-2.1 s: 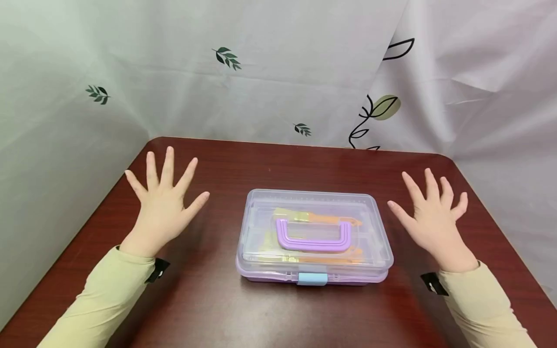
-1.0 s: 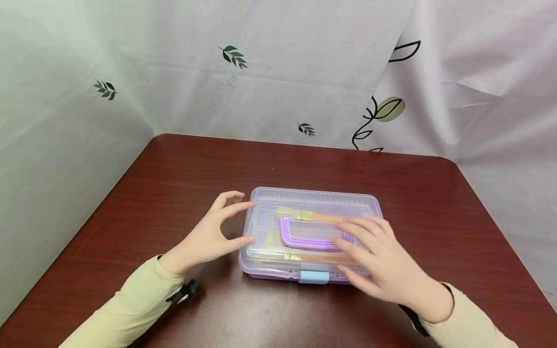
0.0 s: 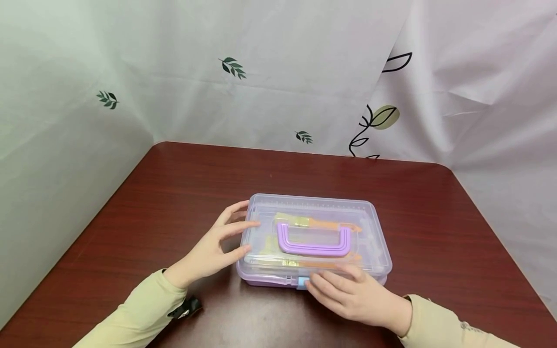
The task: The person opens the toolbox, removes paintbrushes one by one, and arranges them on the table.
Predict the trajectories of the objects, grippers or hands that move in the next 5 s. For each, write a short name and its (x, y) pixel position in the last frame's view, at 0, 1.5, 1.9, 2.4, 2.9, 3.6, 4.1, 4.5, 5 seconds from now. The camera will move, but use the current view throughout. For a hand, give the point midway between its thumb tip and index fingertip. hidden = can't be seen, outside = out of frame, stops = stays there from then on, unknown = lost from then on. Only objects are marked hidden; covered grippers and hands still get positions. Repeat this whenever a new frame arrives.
right hand: (313, 291) (312, 293) (310, 293) (309, 294) (312, 292) (319, 284) (317, 292) (314, 298) (307, 325)

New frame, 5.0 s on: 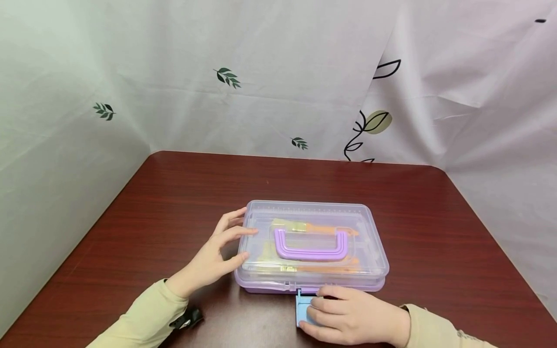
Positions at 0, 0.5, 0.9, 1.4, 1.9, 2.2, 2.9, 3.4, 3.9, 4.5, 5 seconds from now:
left hand: (248, 247) (248, 247) (248, 247) (247, 247) (248, 247) (248, 247) (248, 246) (248, 246) (252, 258) (255, 261) (254, 249)
right hand: (306, 330) (302, 330) (303, 321) (306, 314) (307, 315) (309, 314) (366, 253) (366, 264) (361, 263) (360, 263) (365, 261)

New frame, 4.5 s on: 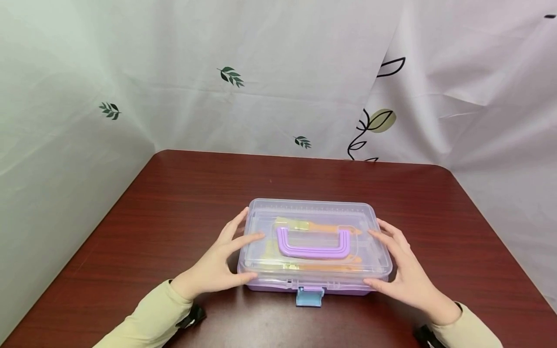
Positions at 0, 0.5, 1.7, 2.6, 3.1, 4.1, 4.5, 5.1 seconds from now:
purple toolbox with clear lid: (314, 246) (315, 244) (316, 242) (314, 240) (315, 233) (315, 227) stops
left hand: (257, 259) (257, 247) (247, 249) (243, 216) (245, 189) (248, 169) (242, 173) (244, 169)
right hand: (362, 262) (368, 260) (385, 251) (386, 215) (383, 190) (384, 179) (384, 176) (379, 166)

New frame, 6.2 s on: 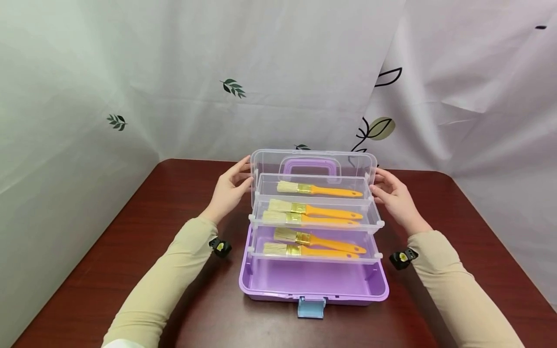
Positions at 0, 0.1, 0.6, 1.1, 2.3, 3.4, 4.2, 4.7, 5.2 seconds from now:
left hand: (247, 167) (246, 167) (247, 168) (248, 169) (244, 167) (251, 182) (250, 187) (251, 186) (248, 182)
right hand: (368, 178) (368, 177) (365, 175) (364, 175) (359, 181) (359, 191) (357, 194) (361, 193) (370, 190)

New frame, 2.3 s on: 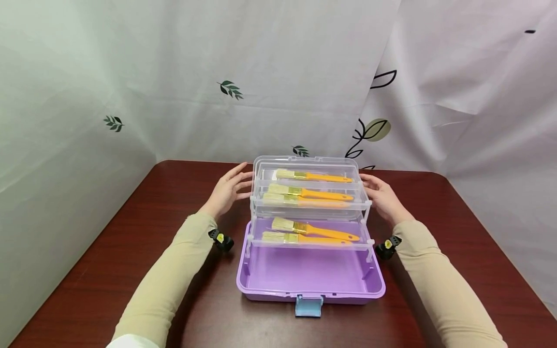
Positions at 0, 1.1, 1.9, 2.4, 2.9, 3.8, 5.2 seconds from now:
left hand: (241, 168) (249, 183) (247, 188) (248, 186) (245, 183) (255, 191) (256, 209)
right hand: (355, 181) (355, 191) (353, 194) (357, 194) (366, 190) (367, 173) (321, 163)

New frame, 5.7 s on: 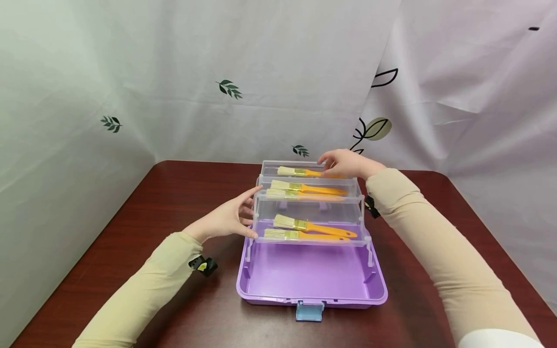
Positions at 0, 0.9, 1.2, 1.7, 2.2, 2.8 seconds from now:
orange-handled paintbrush: (312, 173) (312, 173) (314, 173) (314, 173) (312, 159) (318, 142)
right hand: (316, 170) (316, 172) (317, 173) (317, 173) (314, 165) (316, 145)

